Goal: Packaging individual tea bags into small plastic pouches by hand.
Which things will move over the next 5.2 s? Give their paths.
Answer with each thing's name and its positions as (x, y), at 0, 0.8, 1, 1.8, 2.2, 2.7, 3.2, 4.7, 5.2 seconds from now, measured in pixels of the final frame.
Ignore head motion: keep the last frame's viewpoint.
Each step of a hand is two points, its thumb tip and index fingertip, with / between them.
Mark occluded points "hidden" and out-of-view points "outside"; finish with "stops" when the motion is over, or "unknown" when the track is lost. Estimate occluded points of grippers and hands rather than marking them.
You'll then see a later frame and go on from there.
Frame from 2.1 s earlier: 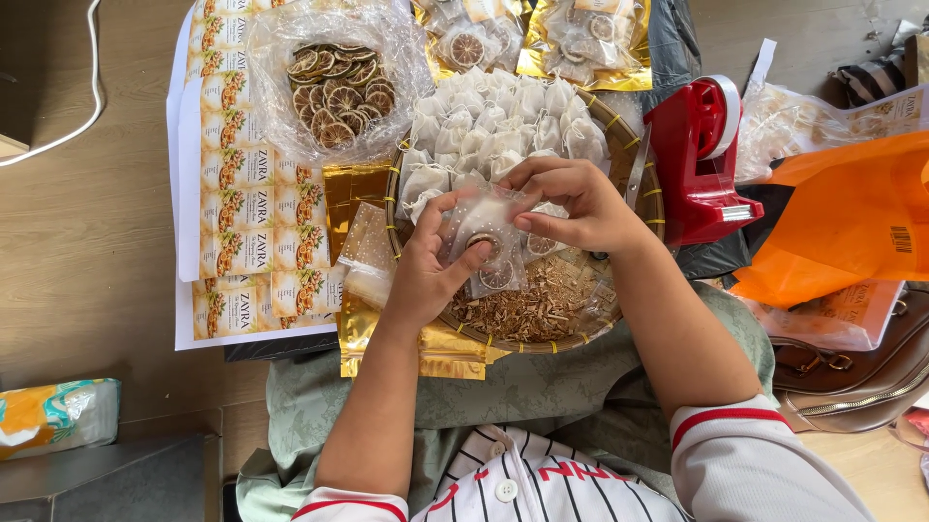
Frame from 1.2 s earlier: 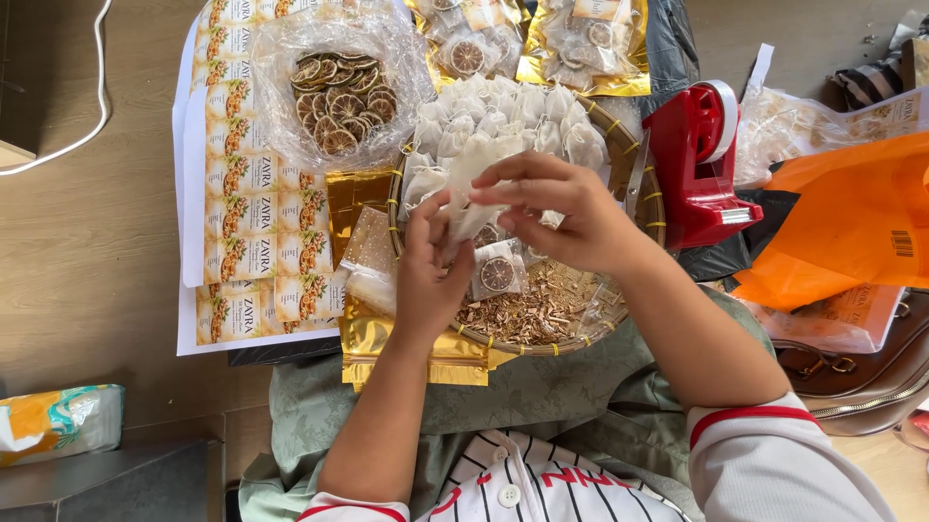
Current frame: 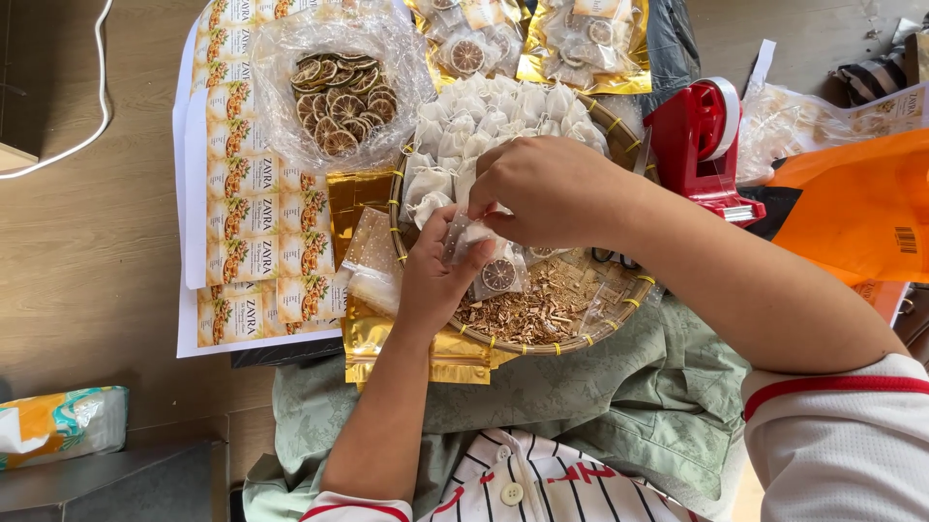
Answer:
left hand: (491, 245)/(478, 214) (492, 247)/(477, 216) (487, 245)/(476, 220) (480, 229)/(471, 205) (474, 232)/(468, 209) (477, 235)/(473, 210) (481, 236)/(478, 207) (486, 242)/(484, 227) (476, 240)/(472, 204)
right hand: (496, 219)/(493, 222) (488, 216)/(484, 205) (497, 216)/(476, 201) (495, 212)/(503, 214) (506, 215)/(493, 217) (498, 223)/(482, 219) (496, 226)/(489, 236) (454, 210)/(500, 250) (459, 208)/(468, 201)

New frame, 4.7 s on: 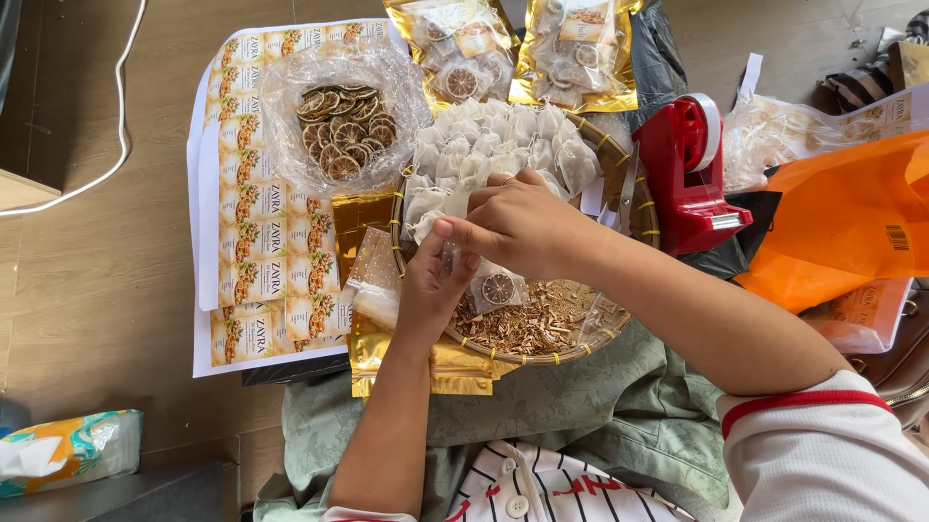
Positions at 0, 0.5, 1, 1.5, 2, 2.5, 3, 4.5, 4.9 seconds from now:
clear pouch with tea bag and dried citrus slice: (454, 239) (450, 235) (441, 224) (464, 230) (476, 247) (476, 257) (476, 256) (474, 234) (474, 233)
left hand: (476, 257)/(474, 242) (469, 256)/(464, 221) (444, 242)/(445, 224) (460, 254)/(465, 238) (451, 249)/(463, 247) (436, 247)/(452, 247) (432, 257)/(457, 264) (467, 252)/(451, 219) (454, 244)/(436, 238)
right hand: (442, 227)/(490, 264) (446, 226)/(456, 218) (463, 250)/(485, 173) (473, 251)/(490, 239) (481, 249)/(486, 225) (496, 247)/(489, 247) (506, 237)/(485, 251) (498, 242)/(499, 210) (500, 243)/(502, 224)

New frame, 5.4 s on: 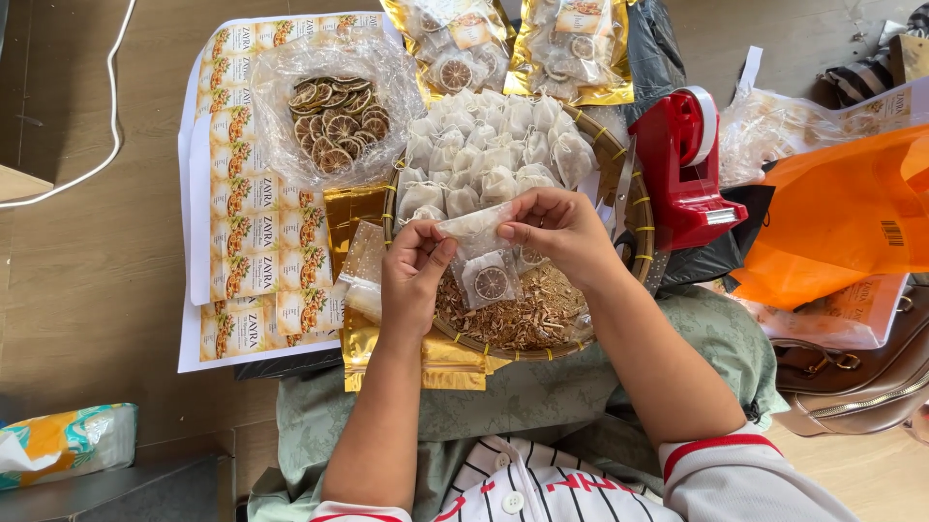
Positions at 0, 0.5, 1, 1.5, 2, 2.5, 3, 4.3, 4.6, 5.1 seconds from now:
clear pouch with tea bag and dried citrus slice: (476, 231) (475, 232) (478, 232) (481, 231) (480, 232) (496, 201) (482, 226) stops
left hand: (456, 237)/(449, 242) (452, 233)/(448, 240) (457, 233)/(451, 241) (456, 234)/(451, 239) (450, 234)/(447, 238) (444, 235)/(440, 225) (475, 258)/(460, 216) (457, 239)/(453, 233) (453, 237)/(448, 237) (442, 236)/(437, 219)
right hand: (501, 233)/(506, 216) (501, 234)/(509, 220) (501, 232)/(508, 220) (499, 228)/(511, 219) (499, 224)/(506, 214) (528, 195)/(538, 192) (511, 215)/(518, 205) (504, 233)/(507, 216) stops

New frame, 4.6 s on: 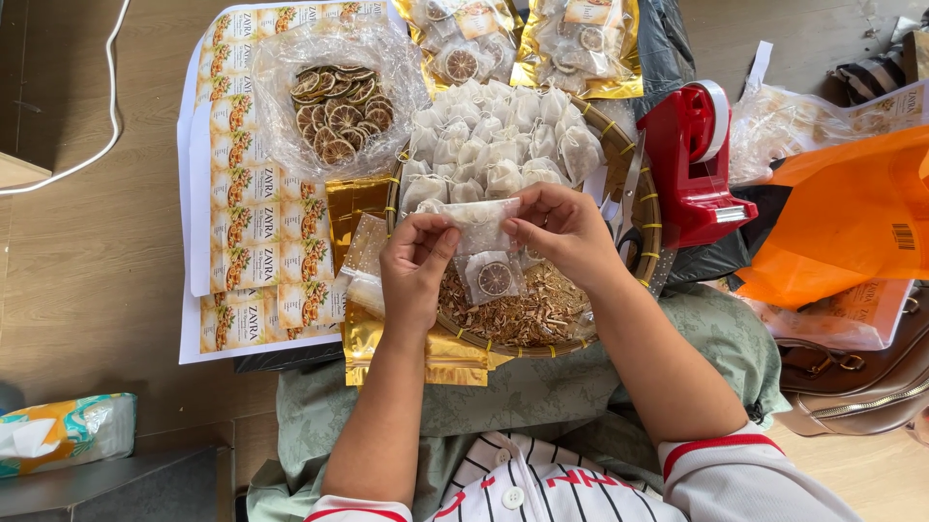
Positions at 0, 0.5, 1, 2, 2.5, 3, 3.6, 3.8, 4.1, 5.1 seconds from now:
clear pouch with tea bag and dried citrus slice: (480, 225) (478, 221) (477, 219) (484, 231) (497, 197) (481, 227) (556, 228) (551, 246) (542, 251) (548, 263)
left hand: (456, 230)/(450, 229) (445, 229)/(440, 211) (458, 232)/(440, 205) (484, 252)/(454, 211) (502, 257)/(472, 212) (475, 248)/(463, 216) (475, 257)/(463, 220) (497, 288)/(474, 233) (489, 298)/(473, 240) (483, 275)/(475, 239)
right hand: (505, 228)/(507, 211) (509, 222)/(509, 204) (514, 221)/(511, 203) (492, 261)/(490, 213) (484, 238)/(507, 186) (481, 244)/(488, 180) (578, 231)/(577, 195) (565, 255)/(561, 218) (555, 254)/(550, 220) (547, 271)/(532, 222)

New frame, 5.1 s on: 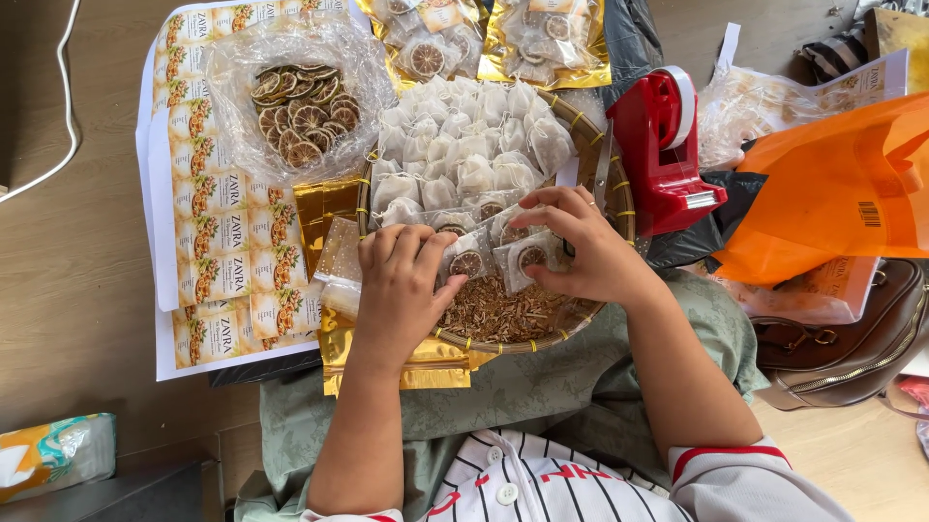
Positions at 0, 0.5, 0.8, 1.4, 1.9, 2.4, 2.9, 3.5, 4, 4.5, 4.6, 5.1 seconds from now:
clear pouch with tea bag and dried citrus slice: (528, 261) (528, 257) (521, 253) (521, 258) (516, 258) hidden hidden (506, 268) stops
empty clear dotted plastic pouch: hidden hidden hidden hidden hidden hidden hidden hidden (349, 302) (296, 304) (333, 295) (426, 265)
left hand: (462, 277)/(452, 241) (462, 277)/(452, 240) (463, 279)/(453, 241) (460, 275)/(444, 237) (305, 281)/(282, 267) (306, 283)/(307, 263) (310, 280)/(318, 273) (321, 291)/(325, 278) (331, 294)/(329, 279) (326, 285)/(328, 280) (323, 294)/(322, 278) (327, 248)/(344, 228)
right hand: (526, 270)/(509, 222) (526, 268)/(507, 237) (516, 262)/(497, 230) (515, 268)/(497, 234) (497, 262)/(485, 238) (331, 286)/(327, 287) (337, 265)/(330, 270) (372, 282)/(348, 275) (370, 291)/(355, 290) (312, 290)/(302, 272) (321, 278)/(317, 259) (427, 248)/(434, 236)

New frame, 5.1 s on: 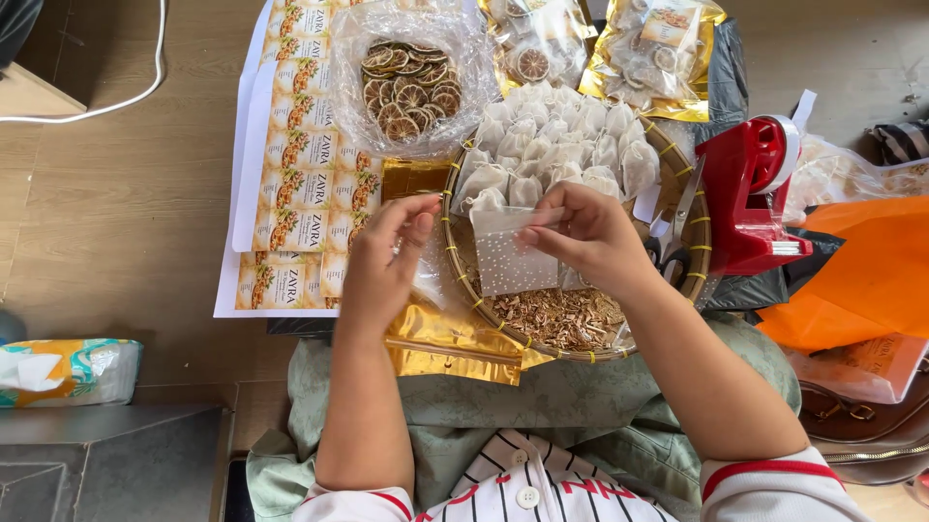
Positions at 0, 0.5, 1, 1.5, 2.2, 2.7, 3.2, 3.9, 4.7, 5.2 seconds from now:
empty clear dotted plastic pouch: (515, 251) (548, 248) (550, 236) (552, 253) (545, 245) (545, 239) (560, 228) (557, 221) (555, 226) (545, 206)
left hand: (432, 216)/(442, 202) (530, 247)/(538, 246) (535, 249)/(541, 239) (474, 225)/(479, 174) (530, 254)/(534, 222) (548, 261)/(532, 204) (551, 260)/(549, 215) (542, 251)/(542, 204) (556, 251)/(542, 211) (537, 233)/(519, 192)
right hand: (520, 235)/(529, 225) (559, 233)/(605, 206) (552, 238)/(552, 229) (569, 233)/(569, 236) (571, 238)/(575, 241) (569, 226)/(578, 227) (569, 223)/(579, 221) (570, 224)/(572, 220) (574, 230)/(569, 223) (624, 206)/(605, 204)

